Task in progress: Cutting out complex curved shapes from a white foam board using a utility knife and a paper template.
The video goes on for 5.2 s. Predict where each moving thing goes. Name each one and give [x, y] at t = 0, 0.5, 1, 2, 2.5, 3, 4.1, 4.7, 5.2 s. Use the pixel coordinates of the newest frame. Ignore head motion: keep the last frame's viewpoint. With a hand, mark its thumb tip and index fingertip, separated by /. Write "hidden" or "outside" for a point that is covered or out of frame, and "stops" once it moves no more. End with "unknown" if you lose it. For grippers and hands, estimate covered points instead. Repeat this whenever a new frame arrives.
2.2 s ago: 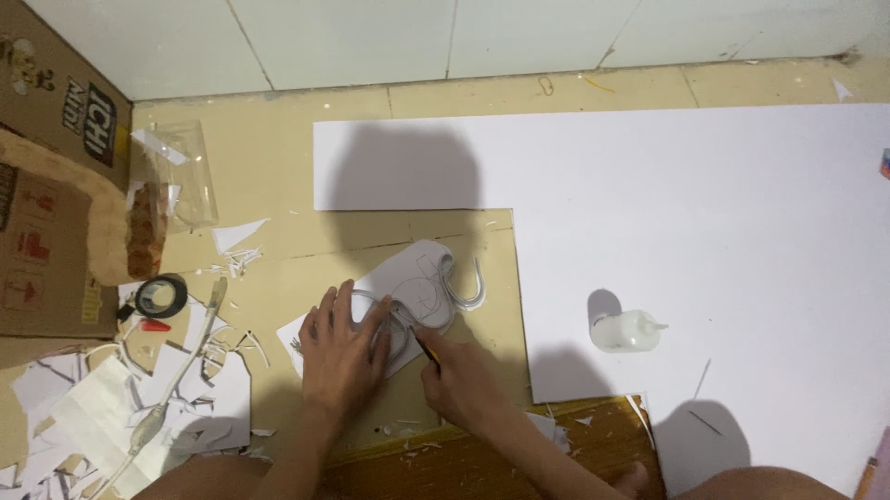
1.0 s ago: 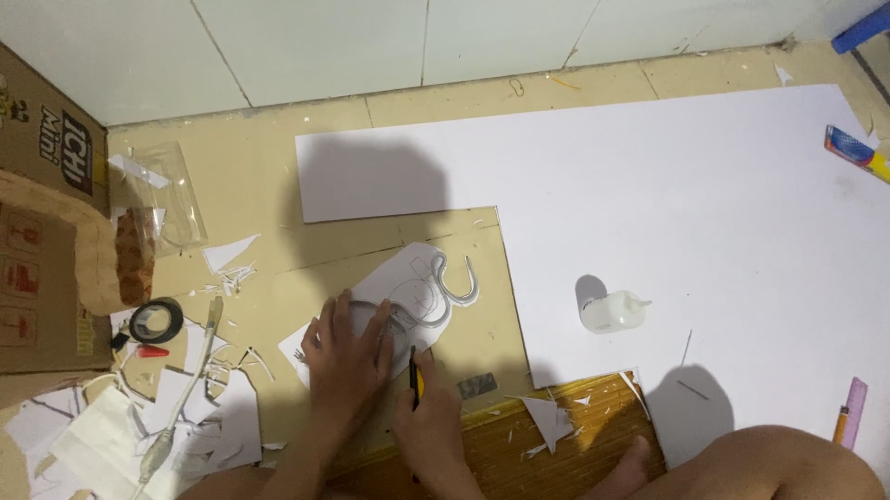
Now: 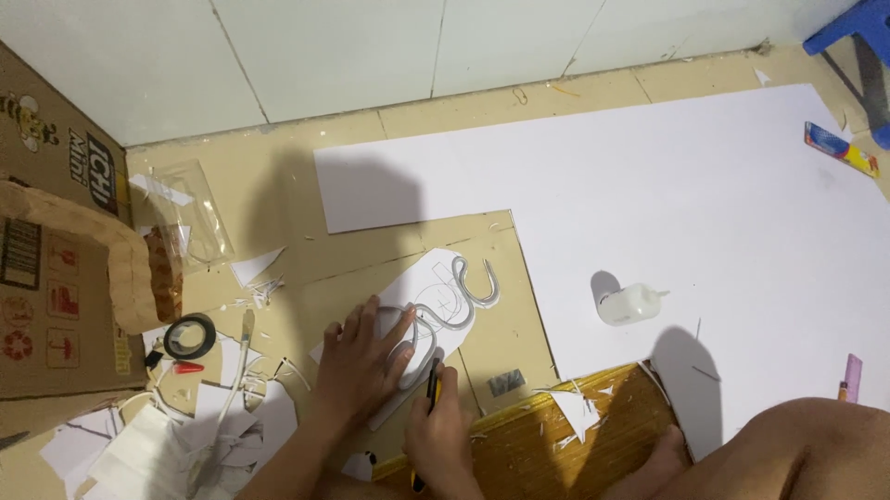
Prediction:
white foam board piece with curved raised strips: [406, 328] [408, 328] [410, 328] [382, 348] [371, 344] stops
yellow and black utility knife: [432, 390] [424, 404] [415, 413] [495, 390] [420, 352] [416, 342] [411, 350] [409, 366] [410, 382]
left hand: [407, 352]/[406, 310] [409, 351]/[406, 307] [408, 349]/[408, 305] [377, 374]/[391, 327] [378, 339]/[384, 316] [382, 332]/[388, 315] stops
right hand: [427, 403]/[430, 371] [418, 423]/[424, 388] [410, 435]/[415, 400] [496, 406]/[490, 391] [427, 361]/[434, 368] [426, 353]/[425, 342] [422, 371]/[428, 365] [415, 377]/[419, 385] [414, 396]/[419, 403]

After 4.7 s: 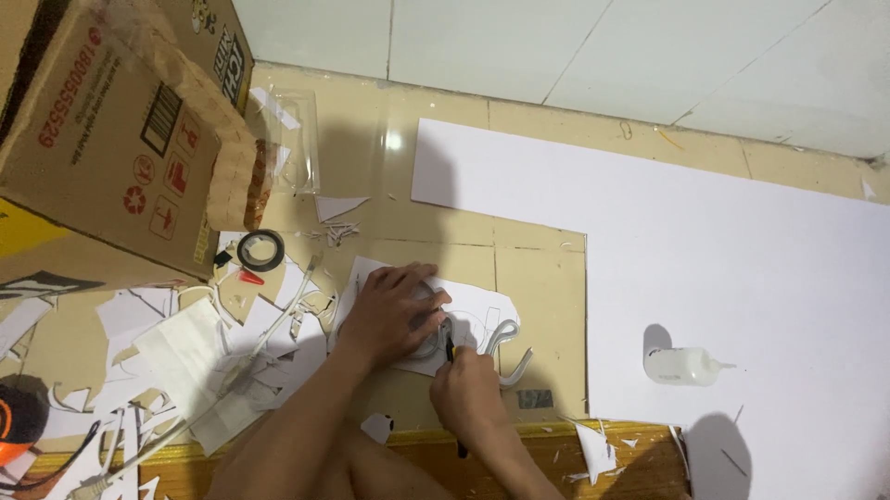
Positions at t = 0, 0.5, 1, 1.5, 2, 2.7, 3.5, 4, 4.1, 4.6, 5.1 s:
white foam board piece with curved raised strips: [423, 318] [422, 320] [425, 322] [423, 323] [425, 323] [423, 321] [457, 349] [484, 347] [485, 344] [495, 364] [491, 365]
yellow and black utility knife: [452, 354] [450, 371] [458, 379] [471, 391] [486, 394] [503, 488] outside stops
left hand: [440, 316]/[443, 299] [439, 318]/[441, 301] [440, 318]/[441, 299] [438, 321]/[439, 303] [440, 321]/[441, 303] [436, 323]/[438, 299] [452, 403]/[459, 300] [472, 332]/[462, 293] [473, 324]/[469, 293] [474, 345]/[469, 304] [475, 341]/[470, 303]
right hand: [453, 367]/[453, 376] [446, 385]/[448, 393] [446, 398]/[448, 393] [467, 407]/[466, 409] [484, 412]/[470, 382] [500, 482]/[475, 451] [461, 429]/[452, 413] [529, 376]/[520, 379] [531, 377]/[525, 379] stops

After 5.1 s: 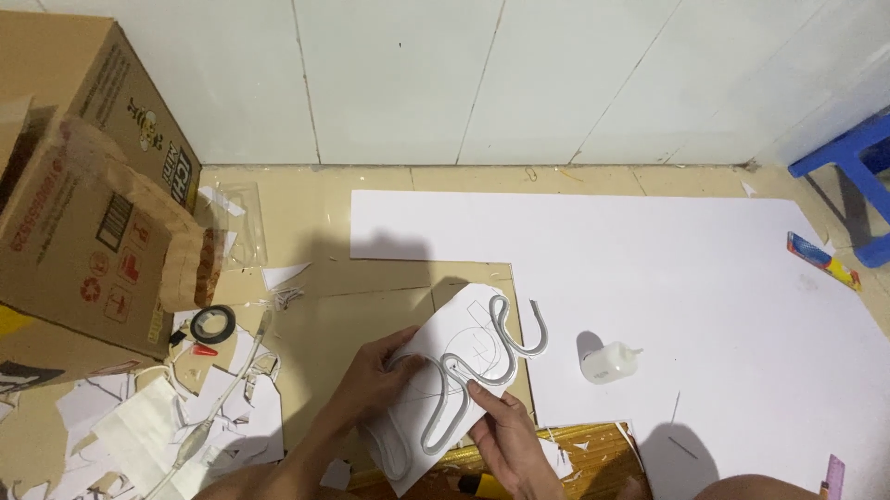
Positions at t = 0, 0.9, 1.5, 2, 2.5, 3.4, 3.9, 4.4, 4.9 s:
left hand: [421, 364]/[416, 333] [424, 388]/[423, 361] [428, 393]/[427, 363] [431, 394]/[429, 368] [435, 396]/[434, 366] [420, 363]/[433, 363] [435, 379]/[450, 375] [437, 373]/[450, 369] [433, 373]/[448, 367]
right hand: [477, 391]/[466, 387] [492, 419]/[483, 407] [489, 404]/[474, 394] [491, 408]/[475, 398] [494, 406]/[473, 387] [479, 399]/[470, 380] [472, 408]/[469, 382] [463, 402]/[470, 373] [463, 404]/[470, 387]

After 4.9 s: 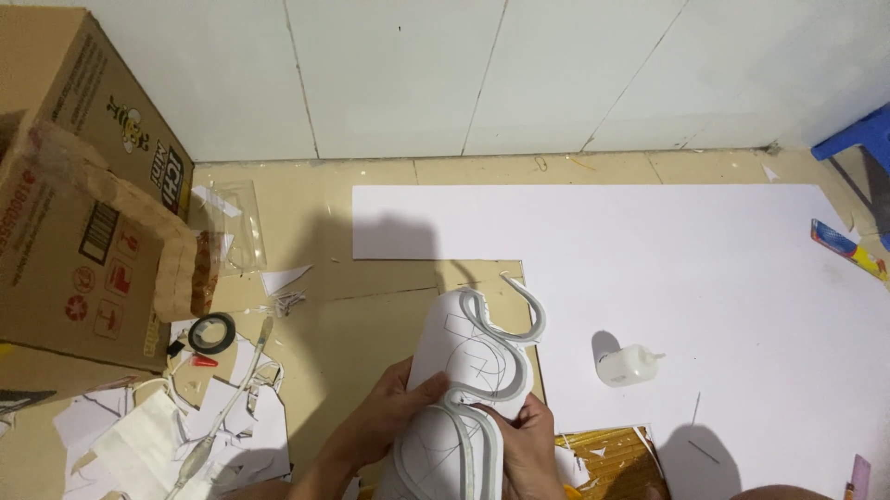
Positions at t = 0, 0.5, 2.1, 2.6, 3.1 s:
white foam board piece with curved raised strips: [456, 397] [458, 400] [426, 389] [425, 367] [422, 370]
yellow and black utility knife: [510, 499] [510, 499] hidden hidden [493, 464]
left hand: [442, 382]/[457, 373] [446, 386]/[456, 381] [431, 352]/[444, 347] [450, 339]/[441, 329] [430, 408]/[420, 379]
right hand: [473, 411]/[480, 393] [478, 415]/[480, 400] [465, 491]/[467, 466] unknown

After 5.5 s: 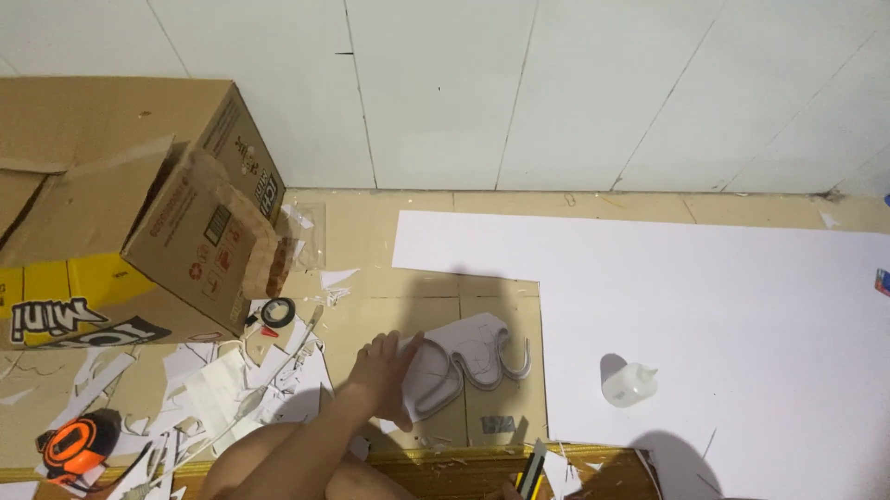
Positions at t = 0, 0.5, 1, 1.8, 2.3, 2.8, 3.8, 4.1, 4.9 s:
white foam board piece with curved raised strips: [438, 365] [426, 347] [452, 356] stops
yellow and black utility knife: hidden hidden [529, 461] [495, 365] [495, 364] [492, 348] [498, 364] [495, 365] [498, 382]
left hand: [403, 430]/[419, 332] [440, 408]/[400, 334] [446, 414]/[428, 348] [445, 429]/[460, 346] [446, 428]/[461, 344] [442, 433]/[467, 339] stops

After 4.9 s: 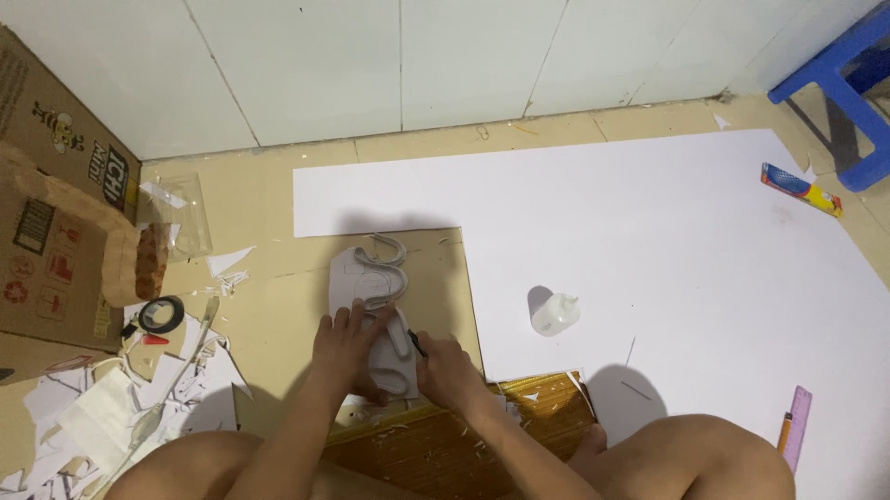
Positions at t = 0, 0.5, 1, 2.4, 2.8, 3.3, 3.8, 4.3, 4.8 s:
white foam board piece with curved raised strips: [370, 322] [370, 321] [370, 321] [369, 322] [370, 328] [367, 331] [368, 321] [381, 328] [386, 337]
yellow and black utility knife: [419, 346] [425, 355] [427, 375] [450, 443] [452, 459] stops
left hand: [381, 402]/[391, 304] [379, 406]/[387, 306] [376, 406]/[387, 304] [380, 400]/[383, 308] [364, 364]/[327, 330] [326, 345]/[331, 349] [327, 329]/[339, 342] [340, 329]/[347, 338] [346, 330]/[355, 341]
right hand: [421, 360]/[417, 335] [432, 368]/[426, 352] [427, 393]/[422, 380] [463, 451]/[435, 404] [453, 407]/[443, 411] [417, 381]/[401, 382] [418, 371]/[402, 367] [425, 361]/[404, 365] [429, 356]/[408, 357]

